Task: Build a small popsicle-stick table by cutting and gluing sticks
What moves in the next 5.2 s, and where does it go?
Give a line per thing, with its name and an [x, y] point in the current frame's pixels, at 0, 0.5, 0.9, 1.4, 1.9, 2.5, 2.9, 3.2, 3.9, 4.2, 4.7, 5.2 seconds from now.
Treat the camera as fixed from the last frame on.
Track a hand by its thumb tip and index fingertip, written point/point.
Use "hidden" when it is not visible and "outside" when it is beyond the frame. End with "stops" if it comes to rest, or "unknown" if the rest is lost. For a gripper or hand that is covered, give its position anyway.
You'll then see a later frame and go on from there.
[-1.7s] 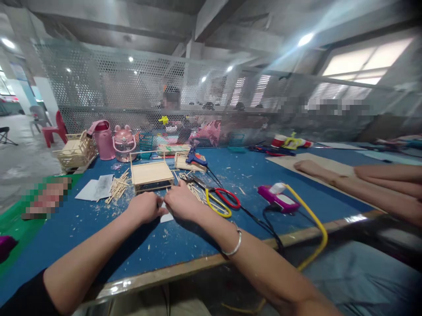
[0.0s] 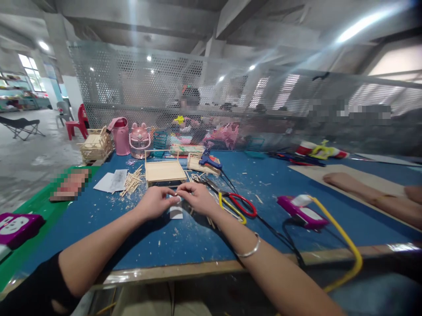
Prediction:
left hand: [179, 198]/[177, 197] [177, 191]/[177, 201] [178, 209]/[175, 198] [179, 212]/[174, 204] [178, 205]/[172, 201] [159, 177]/[178, 191] [165, 177]/[176, 186] [171, 204]/[174, 191] [175, 198]/[174, 204] [174, 200]/[173, 196] [178, 212]/[175, 201] [177, 212]/[172, 202]
right hand: [178, 190]/[176, 194] [177, 192]/[174, 192] [178, 198]/[177, 199] [179, 201]/[179, 203] [182, 200]/[181, 203] [178, 194]/[175, 195] [172, 199]/[174, 201] [177, 205]/[180, 204] [172, 196]/[171, 197] [177, 193]/[175, 195] [174, 200]/[174, 201] [176, 201]/[176, 203]

